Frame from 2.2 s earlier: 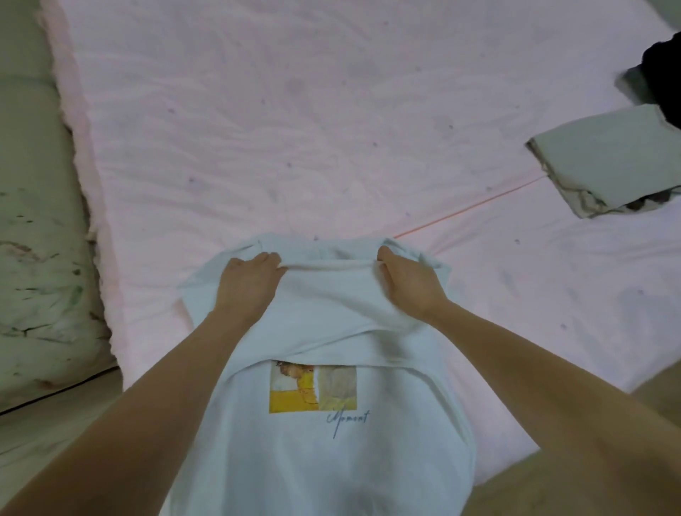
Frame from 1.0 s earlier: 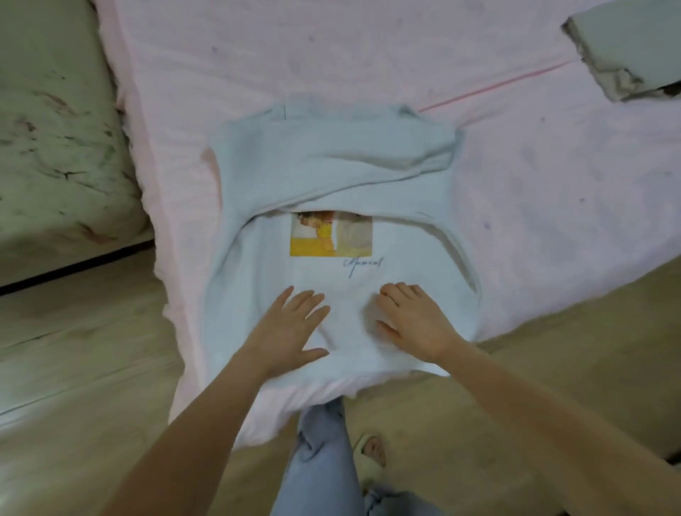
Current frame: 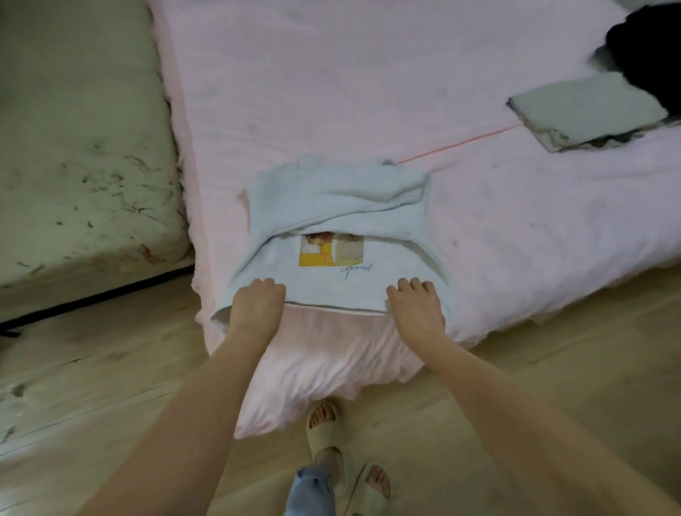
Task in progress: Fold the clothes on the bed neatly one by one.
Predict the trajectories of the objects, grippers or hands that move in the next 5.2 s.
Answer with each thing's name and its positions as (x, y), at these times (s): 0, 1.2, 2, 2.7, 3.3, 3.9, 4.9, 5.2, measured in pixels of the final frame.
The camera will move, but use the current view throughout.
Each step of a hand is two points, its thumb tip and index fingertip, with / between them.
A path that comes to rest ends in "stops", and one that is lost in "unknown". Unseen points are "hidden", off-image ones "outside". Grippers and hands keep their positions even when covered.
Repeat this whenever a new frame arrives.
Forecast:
pale blue printed sweatshirt: (335, 243) (341, 208) (385, 126) (486, 102) (484, 165) stops
folded beige clothes: (585, 110) (585, 110) (585, 110) (585, 110) (585, 110) (585, 110) (590, 101) (610, 72)
left hand: (264, 297)/(274, 294) (304, 149)/(298, 144) (368, 90)/(357, 80) (484, 84)/(470, 71) (511, 165)/(501, 162) (601, 57)/(562, 67) (574, 92)/(554, 94) (587, 55)/(578, 50)
right hand: (410, 318)/(400, 307) (392, 153)/(390, 149) (448, 94)/(445, 83) (567, 66)/(548, 59) (602, 150)/(591, 154) (671, 68)/outside (623, 81)/(616, 83) (641, 52)/(633, 49)

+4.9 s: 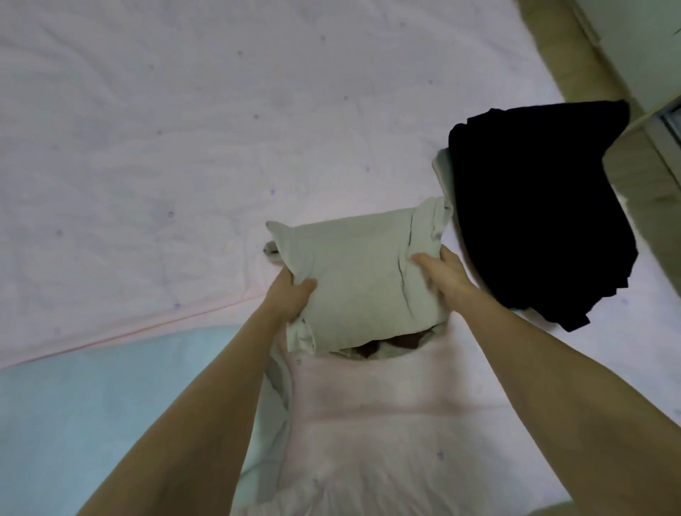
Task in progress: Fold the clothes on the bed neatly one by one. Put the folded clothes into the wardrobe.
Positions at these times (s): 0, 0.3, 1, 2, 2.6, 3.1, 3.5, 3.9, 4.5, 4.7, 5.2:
pale blue printed sweatshirt: (117, 410) (117, 410) (117, 410) (117, 410) outside outside outside outside outside outside outside
folded beige clothes: (362, 279) (336, 283) (68, 453) (141, 420) (128, 430) outside outside hidden outside outside outside
left hand: (314, 279)/(305, 263) (269, 271)/(277, 243) outside (44, 403)/outside (31, 437)/(29, 428) outside/(15, 483) unknown
right hand: (414, 255)/(418, 246) (391, 258)/(393, 238) (133, 426)/(169, 379) (210, 384)/(283, 376) (179, 414)/(244, 397) outside outside unknown

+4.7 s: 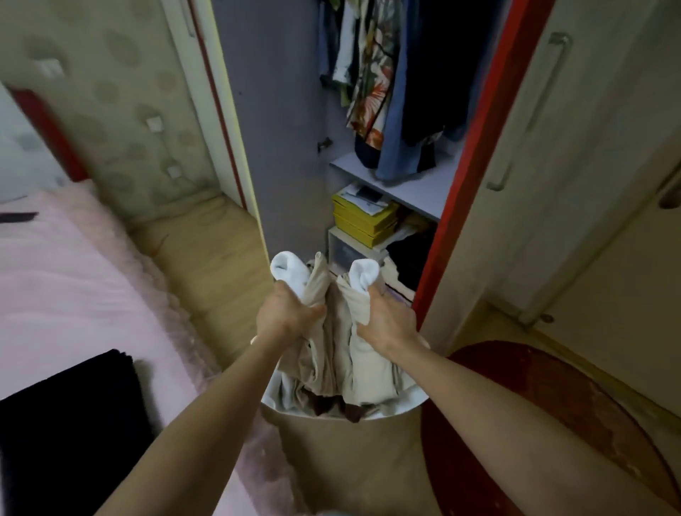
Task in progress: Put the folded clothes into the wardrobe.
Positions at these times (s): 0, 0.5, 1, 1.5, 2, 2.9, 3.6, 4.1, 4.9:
pale blue printed sweatshirt: (340, 415) (317, 297) (404, 221) (421, 234) (409, 273) (391, 244) stops
folded beige clothes: (338, 343) (322, 253) (380, 235) (400, 249) (424, 248) stops
left hand: (324, 304)/(295, 300) (311, 228)/(289, 224) (379, 223)/(374, 211) (406, 233)/(402, 229) (413, 229)/(408, 220) (427, 254)/(428, 241) (341, 205)/(341, 205) (223, 196)/(218, 202) (56, 430)/(27, 460)
right hand: (359, 321)/(370, 282) (340, 234)/(347, 206) (397, 235)/(398, 223) (416, 242)/(418, 233) (459, 268)/(470, 262) (440, 260)/(454, 259) (354, 203)/(356, 207) (240, 194)/(242, 199) (75, 374)/(63, 369)

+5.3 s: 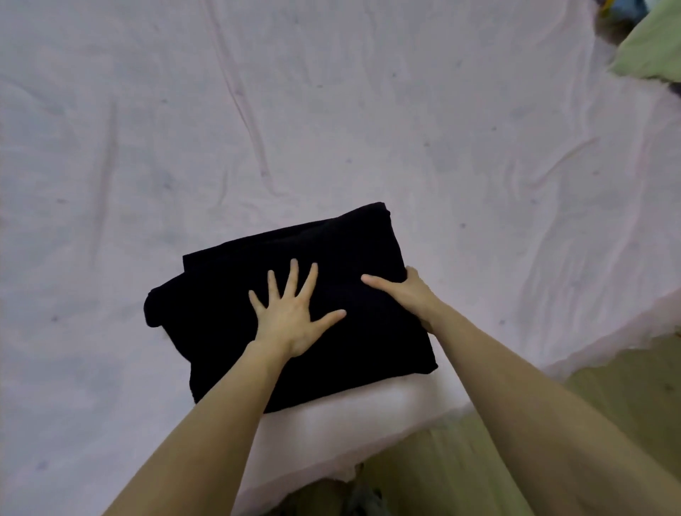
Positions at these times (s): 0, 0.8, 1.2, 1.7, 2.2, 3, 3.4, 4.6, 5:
folded black and gray clothes: (303, 309) (299, 307) (305, 308) (320, 301) (324, 298) (480, 431) outside outside outside
left hand: (344, 308)/(314, 259) (221, 295)/(187, 318) (246, 290)/(219, 297) (275, 271)/(230, 272) (311, 271)/(260, 270) (539, 395)/(501, 350) outside outside outside
right hand: (359, 275)/(392, 268) (334, 271)/(372, 272) (342, 274)/(369, 270) (361, 269)/(361, 277) (343, 273)/(354, 273) (605, 486)/(573, 468) outside unknown

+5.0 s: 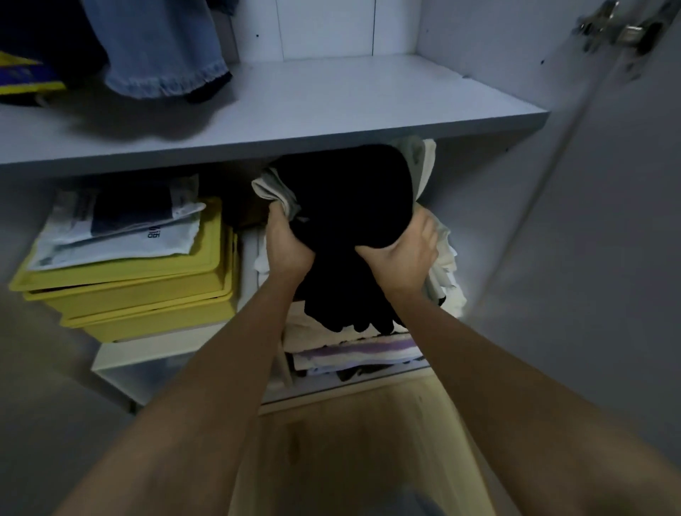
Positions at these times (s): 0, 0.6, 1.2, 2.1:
folded black and gray clothes: (343, 232) (352, 225) (360, 229) (358, 228)
left hand: (306, 243)/(285, 209) (311, 196)/(277, 208) (364, 203)/(337, 194) (345, 217)/(319, 200)
right hand: (349, 240)/(404, 212) (368, 193)/(395, 197) (385, 194)/(404, 196) (378, 199)/(387, 179)

